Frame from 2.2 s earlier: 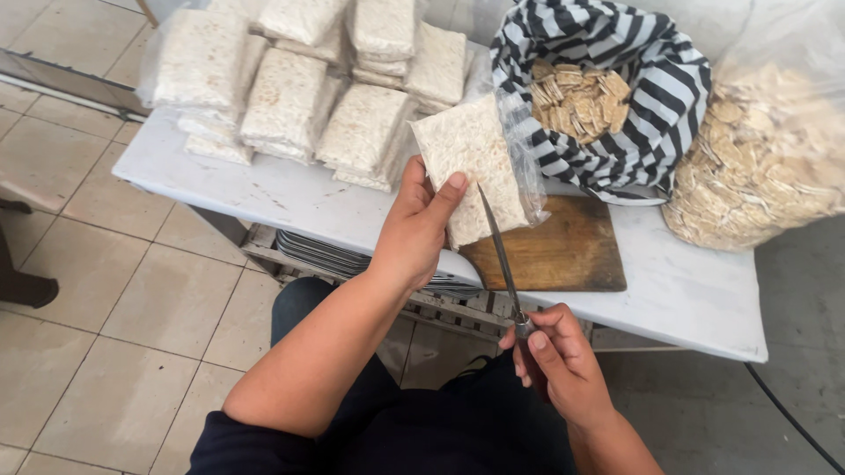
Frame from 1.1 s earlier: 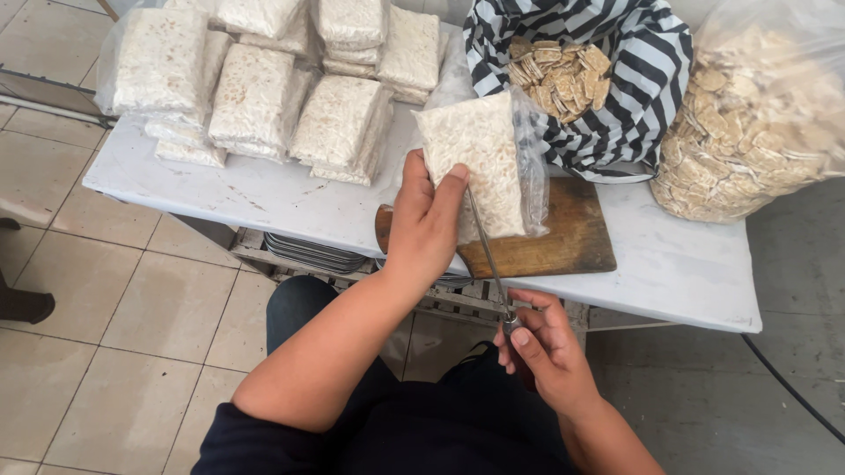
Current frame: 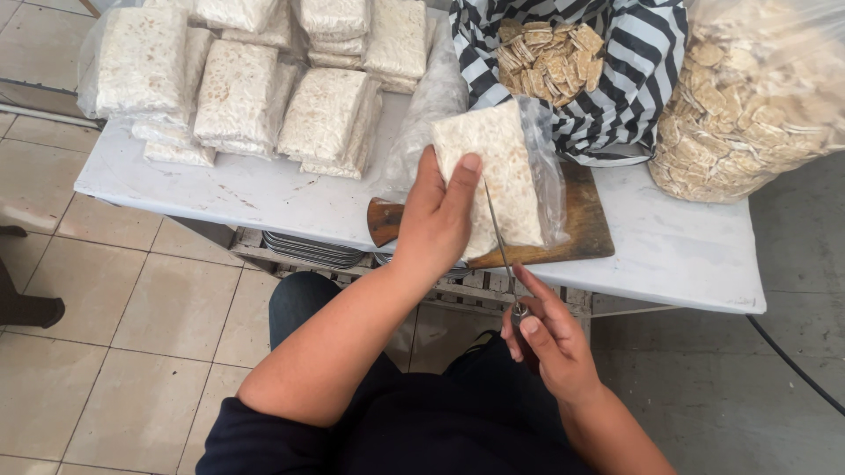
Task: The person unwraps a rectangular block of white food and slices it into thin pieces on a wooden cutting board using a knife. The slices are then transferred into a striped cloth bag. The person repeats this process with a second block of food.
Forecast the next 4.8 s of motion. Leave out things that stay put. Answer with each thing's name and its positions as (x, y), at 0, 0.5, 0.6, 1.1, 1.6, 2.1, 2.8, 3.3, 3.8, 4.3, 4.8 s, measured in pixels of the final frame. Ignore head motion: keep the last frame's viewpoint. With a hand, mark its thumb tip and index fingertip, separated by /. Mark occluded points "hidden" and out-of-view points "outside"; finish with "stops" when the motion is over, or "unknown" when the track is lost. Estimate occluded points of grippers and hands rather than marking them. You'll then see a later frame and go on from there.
white tempeh block: (491, 178) (486, 165) (473, 152) (487, 166) (501, 186) (526, 217) (527, 232) (524, 240) (523, 237) (525, 240) (530, 246)
knife with wooden handle: (511, 284) (511, 275) (511, 287) (514, 287) (519, 287) (529, 264) (517, 258) (514, 257) (508, 256) (508, 243) (517, 245)
clear plastic wrapper: (547, 174) (542, 166) (528, 150) (542, 166) (554, 183) (581, 211) (575, 227) (571, 230) (563, 224) (565, 228) (574, 237)
left hand: (471, 161)/(474, 145) (458, 148)/(469, 138) (445, 133)/(458, 121) (464, 156)/(473, 144) (478, 166)/(488, 154) (494, 175)/(495, 165) (494, 190)/(495, 173) (493, 198)/(493, 183) (490, 196)/(497, 184) (492, 203)/(497, 192) (498, 209)/(505, 199)
right hand: (528, 322)/(517, 269) (531, 312)/(524, 259) (530, 323)/(522, 268) (531, 322)/(524, 267) (537, 326)/(533, 274) (546, 307)/(528, 274) (538, 304)/(523, 285) (536, 301)/(524, 273) (540, 303)/(529, 271) (542, 302)/(535, 265) (545, 292)/(535, 263)

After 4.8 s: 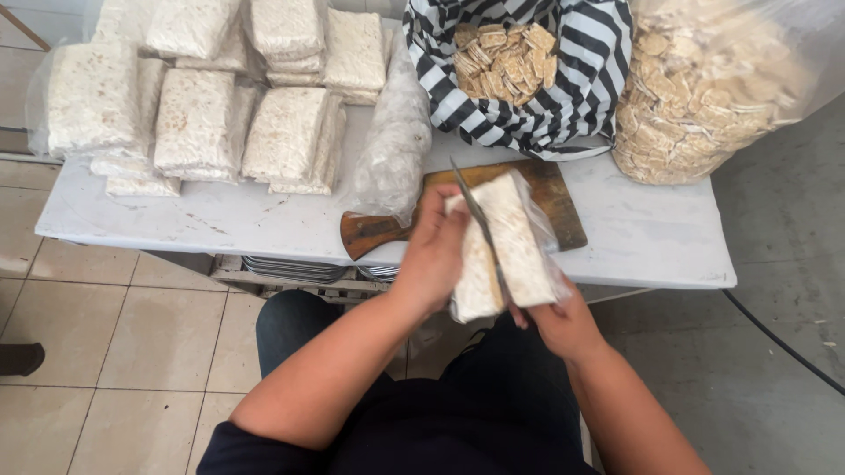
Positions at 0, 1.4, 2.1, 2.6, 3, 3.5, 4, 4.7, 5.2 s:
white tempeh block: (502, 244) (496, 229) (531, 232) (544, 223) (573, 215) (628, 222) (693, 248) (528, 179) (481, 183)
knife with wooden handle: (490, 244) (515, 233) (658, 153) (689, 143) (697, 145) (725, 187) (781, 230) (622, 167) (573, 176)
clear plastic wrapper: (543, 231) (552, 217) (569, 200) (556, 232) (564, 238) (545, 234) (589, 256) (514, 283) (508, 247)
left hand: (466, 210)/(473, 200) (461, 190)/(468, 196) (518, 243)/(520, 228) (529, 259)/(525, 242) (520, 278)/(521, 223) (506, 237)/(509, 196) (500, 184)/(483, 156) (556, 201)/(526, 148) (489, 176)/(496, 160)
right hand: (521, 288)/(509, 260) (540, 271)/(513, 248) (563, 230)/(607, 168) (588, 191)/(648, 140) (632, 186)/(655, 146) (666, 219)/(682, 180) (728, 252)/(736, 219) (564, 223)/(599, 172) (523, 243)/(556, 189)

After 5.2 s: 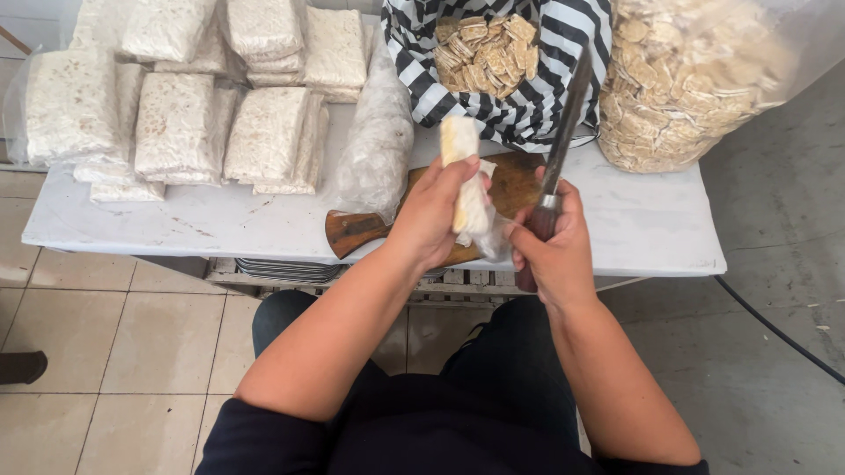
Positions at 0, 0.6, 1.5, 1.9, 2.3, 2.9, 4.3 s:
white tempeh block: (463, 172) (447, 231) (467, 185) (496, 205) (456, 198) stops
knife with wooden handle: (557, 161) (624, 140) (739, 194) (710, 160) (507, 156) (423, 130) (492, 156)
clear plastic wrapper: (494, 235) (516, 223) (617, 224) (577, 221) (463, 250) (371, 206) hidden
clear bag stuffed with plastic wrappers: (376, 142) (376, 142) (376, 142) (376, 142) (376, 142) (365, 134) (369, 124)
left hand: (471, 163)/(480, 148) (454, 231)/(466, 200) (483, 233)/(445, 160) (519, 275)/(490, 159) (458, 264)/(459, 218) (369, 217)/(341, 191) (353, 180)/(348, 152)
right hand: (509, 230)/(541, 175) (554, 206)/(595, 153) (659, 222)/(715, 184) (621, 225)/(671, 168) (471, 242)/(493, 175) (390, 199)/(423, 143) (463, 229)/(482, 177)

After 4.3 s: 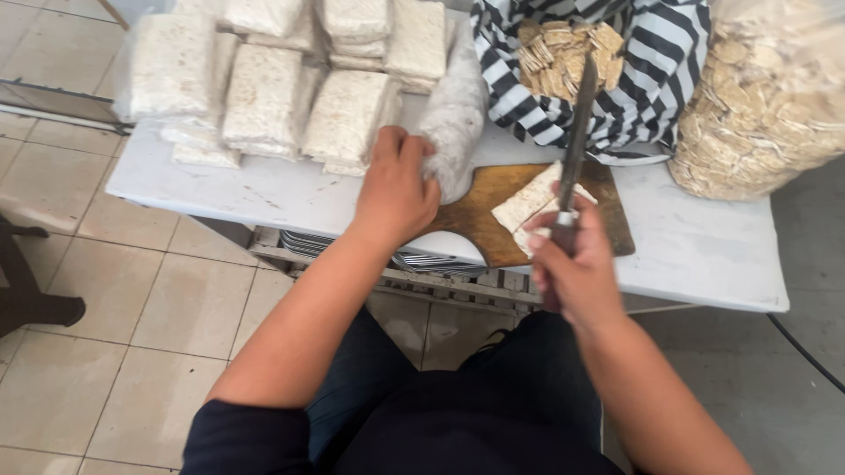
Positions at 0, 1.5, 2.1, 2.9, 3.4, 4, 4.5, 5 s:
white tempeh block: (536, 207) (560, 224) (563, 226) (561, 226) (523, 229) stops
knife with wooden handle: (572, 172) (661, 259) (684, 257) (648, 248) (630, 262) (625, 262) (655, 238) (649, 222)
clear bag stuffed with plastic wrappers: (452, 125) (454, 159) (454, 159) (454, 159) (454, 159) (449, 147) (457, 144) (454, 140)
left hand: (426, 178)/(426, 151) (562, 255)/(557, 209) (570, 245)/(572, 210) (575, 246)/(574, 211) (493, 284)/(487, 259) (413, 204)/(414, 194) (419, 186)/(425, 160) (431, 156)/(418, 150)
right hand: (532, 240)/(555, 191) (630, 314)/(617, 282) (644, 316)/(636, 297) (627, 295)/(623, 290) (625, 298)/(618, 290) (638, 294)/(630, 288) (661, 288)/(661, 260) (654, 235)/(673, 212)

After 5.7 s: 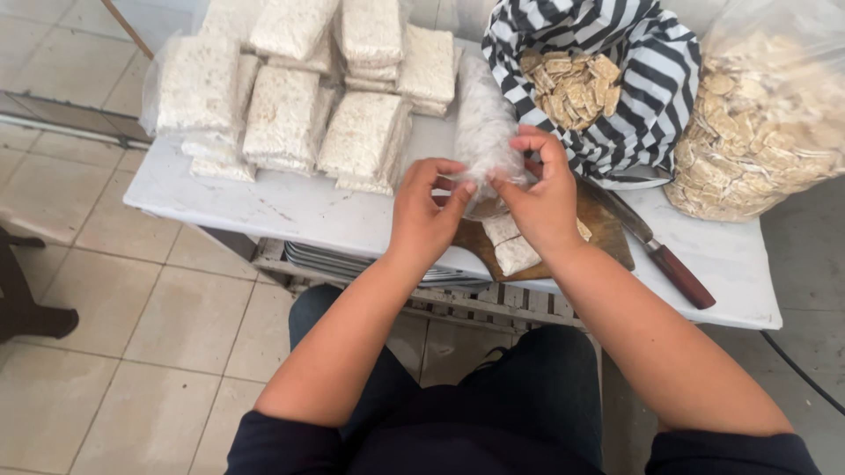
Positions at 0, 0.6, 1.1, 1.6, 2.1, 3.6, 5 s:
white tempeh block: (518, 240) (518, 240) (518, 240) (518, 240) (518, 240) (553, 239) (555, 243)
knife with wooden handle: (647, 240) (647, 240) (647, 240) (647, 240) (647, 240) (647, 270) (654, 284)
clear bag stuffed with plastic wrappers: (486, 135) (480, 115) (481, 114) (472, 108) (473, 155) stops
left hand: (474, 185)/(458, 167) (483, 187)/(471, 179) (467, 167)/(468, 151) (459, 175)/(456, 163) (476, 204)/(447, 149) (555, 269)/(554, 217) (565, 259)/(566, 226)
right hand: (492, 178)/(515, 146) (480, 148)/(498, 111) (476, 162)/(509, 112) (462, 152)/(493, 111) (636, 248)/(647, 211) (632, 325)/(617, 280) (635, 334)/(628, 314)

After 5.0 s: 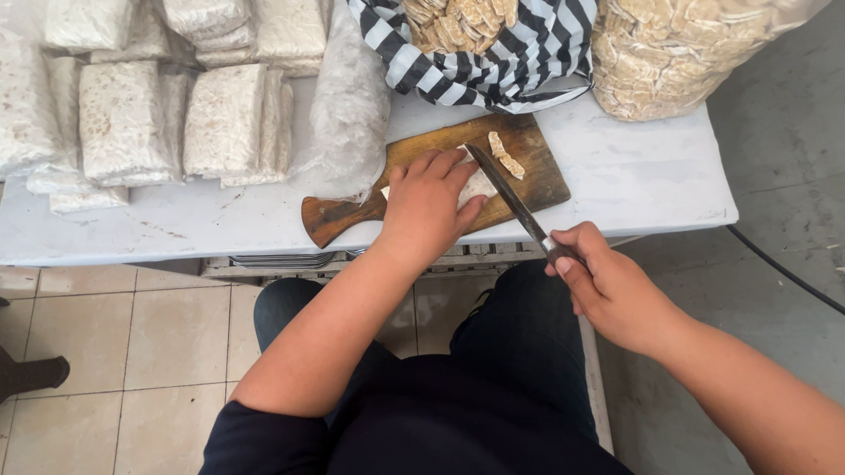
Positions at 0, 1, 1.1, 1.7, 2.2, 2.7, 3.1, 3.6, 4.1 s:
knife with wooden handle: (526, 219) (524, 215) (526, 207) (501, 198) (535, 232) (491, 188) (559, 260) (524, 230) (535, 246)
right hand: (560, 262)/(554, 242) (553, 256)/(547, 236) (548, 245)/(547, 227) (526, 232)/(524, 218) (572, 277)/(565, 258) (521, 222)/(525, 211) (596, 299)/(590, 280) (555, 264)/(555, 249) (565, 282)/(570, 273)

